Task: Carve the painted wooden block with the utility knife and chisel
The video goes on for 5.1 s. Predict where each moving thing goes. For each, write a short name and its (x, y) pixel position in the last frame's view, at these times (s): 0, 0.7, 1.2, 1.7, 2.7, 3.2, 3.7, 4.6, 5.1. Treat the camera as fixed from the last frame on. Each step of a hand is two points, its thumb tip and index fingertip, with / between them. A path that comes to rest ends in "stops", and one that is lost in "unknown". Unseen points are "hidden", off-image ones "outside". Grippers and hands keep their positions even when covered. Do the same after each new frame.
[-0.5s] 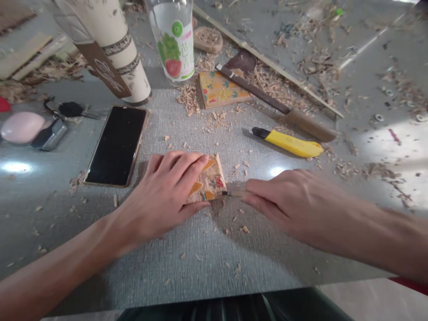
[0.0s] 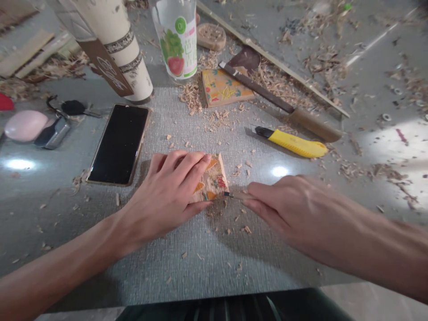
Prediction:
small wooden-handled chisel: (242, 195) (244, 193) (241, 196) (244, 198) (246, 193) (243, 189) (241, 189) (240, 190) (242, 186)
left hand: (217, 204)/(207, 159) (213, 198)/(207, 159) (217, 204)/(207, 159) (219, 209)/(207, 159) (215, 206)/(206, 159) (204, 198)/(208, 160) (204, 196)/(209, 161) (213, 200)/(208, 160) (211, 200)/(208, 160)
right hand: (245, 196)/(263, 213) (258, 194)/(262, 199) (260, 198)/(261, 208) (245, 200)/(271, 221) (252, 196)/(269, 209) (249, 189)/(262, 197) (254, 186)/(268, 196) (245, 191)/(256, 200) (251, 188)/(267, 198)

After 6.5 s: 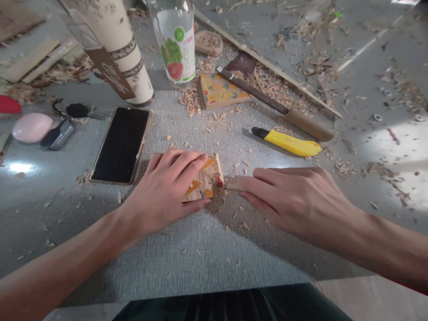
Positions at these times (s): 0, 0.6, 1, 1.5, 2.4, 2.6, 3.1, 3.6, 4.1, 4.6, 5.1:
wooden block painted with corn cobs: (201, 180) (202, 176) (194, 162) (193, 163) (197, 171) (198, 171) (197, 176) (205, 176) (195, 179) (201, 184) (205, 183)
small wooden-handled chisel: (239, 187) (238, 206) (245, 184) (234, 174) (248, 167) (246, 166) (249, 167) (256, 157) (266, 144) (232, 211) (212, 213)
left hand: (211, 200)/(206, 160) (202, 193)/(204, 155) (184, 174)/(197, 138) (192, 177)/(189, 125) (226, 192)/(229, 159) (225, 193)/(231, 165) (221, 195)/(226, 170) (215, 170)/(200, 154) (201, 169)/(200, 140) (201, 177)/(216, 160) (200, 178)/(217, 160)
right hand: (248, 190)/(246, 191) (247, 202)/(250, 208) (249, 187)/(255, 196) (241, 177)/(250, 189) (253, 172)/(262, 191) (250, 172)/(256, 189) (252, 169)/(258, 192) (262, 159)/(265, 168) (313, 117)/(283, 167) (181, 297)/(201, 284) (150, 282)/(166, 280)

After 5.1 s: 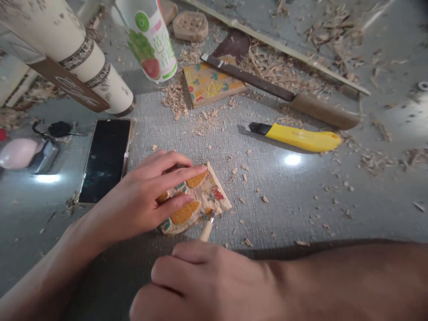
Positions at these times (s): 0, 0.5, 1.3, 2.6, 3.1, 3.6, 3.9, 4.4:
wooden block painted with corn cobs: (194, 200) (195, 198) (197, 198) (192, 191) (192, 191) (192, 191) (211, 202) (256, 218)
small wooden-handled chisel: (206, 232) (215, 225) (212, 222) hidden hidden (198, 284) (255, 224) hidden
right hand: outside outside/(169, 314) outside/(151, 317) unknown

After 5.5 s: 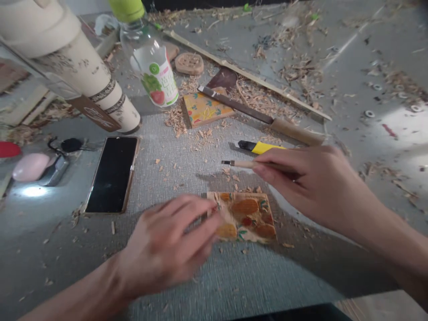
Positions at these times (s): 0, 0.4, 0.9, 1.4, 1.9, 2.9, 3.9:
wooden block painted with corn cobs: (242, 217) (241, 217) (242, 216) (232, 215) (240, 202) (228, 212) (233, 213)
small wooden-handled chisel: hidden (245, 171) (249, 168) (243, 186) (278, 216) (245, 192) (241, 190)
left hand: (212, 228)/(224, 217) (212, 196)/(213, 195) (208, 190)/(211, 193) (208, 193)/(214, 187) (209, 199)/(221, 196) (234, 206)/(221, 186) (240, 205)/(225, 189)

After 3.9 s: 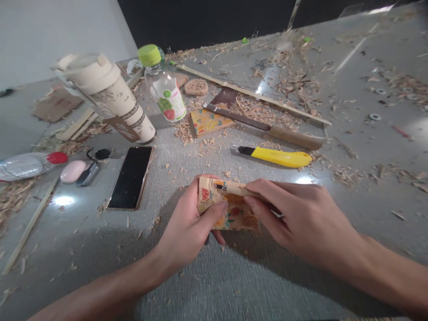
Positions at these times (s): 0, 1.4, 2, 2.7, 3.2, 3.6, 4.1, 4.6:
wooden block painted with corn cobs: (229, 206) (229, 205) (231, 203) (226, 196) (229, 199) (233, 211) (227, 200) (226, 201)
small wooden-handled chisel: (241, 191) (233, 191) (239, 194) (233, 196) (262, 146) (245, 137) stops
yellow utility knife: (276, 157) (276, 157) (276, 157) (276, 157) (276, 157) (273, 155) (287, 135) (247, 193)
left hand: (235, 199)/(224, 188) (233, 199)/(226, 191) (233, 198)/(225, 188) (227, 195)/(222, 183) (230, 193)/(222, 192) (216, 186)/(218, 202) (208, 187)/(209, 175) (238, 204)/(213, 179)
right hand: (253, 198)/(251, 203) (245, 197)/(257, 215) (249, 200)/(257, 214) (240, 195)/(255, 222) (271, 152)/(261, 145) (274, 160)/(274, 152) (285, 144)/(295, 159) (253, 196)/(264, 200)

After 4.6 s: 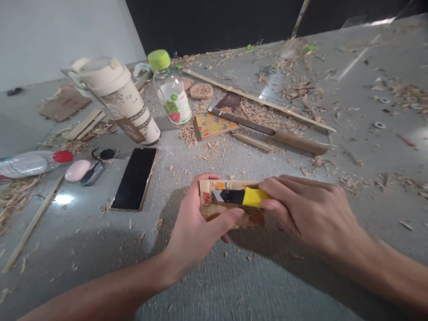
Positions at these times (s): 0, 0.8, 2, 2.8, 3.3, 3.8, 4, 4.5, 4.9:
wooden block painted with corn cobs: (231, 205) (230, 201) (231, 200) (233, 201) (231, 201) (231, 194) stops
left hand: (243, 208)/(218, 182) (240, 197)/(226, 194) (242, 198)/(224, 194) (247, 206)/(224, 193) (244, 205)/(226, 190) (239, 198)/(221, 188) (239, 199)/(220, 191) (240, 203)/(223, 188) (240, 205)/(224, 188)
right hand: (260, 201)/(270, 205) (250, 205)/(264, 205) (249, 210)/(268, 210) (254, 209)/(266, 208) (251, 208)/(266, 208) (251, 209)/(256, 209) (251, 210)/(260, 212) stops

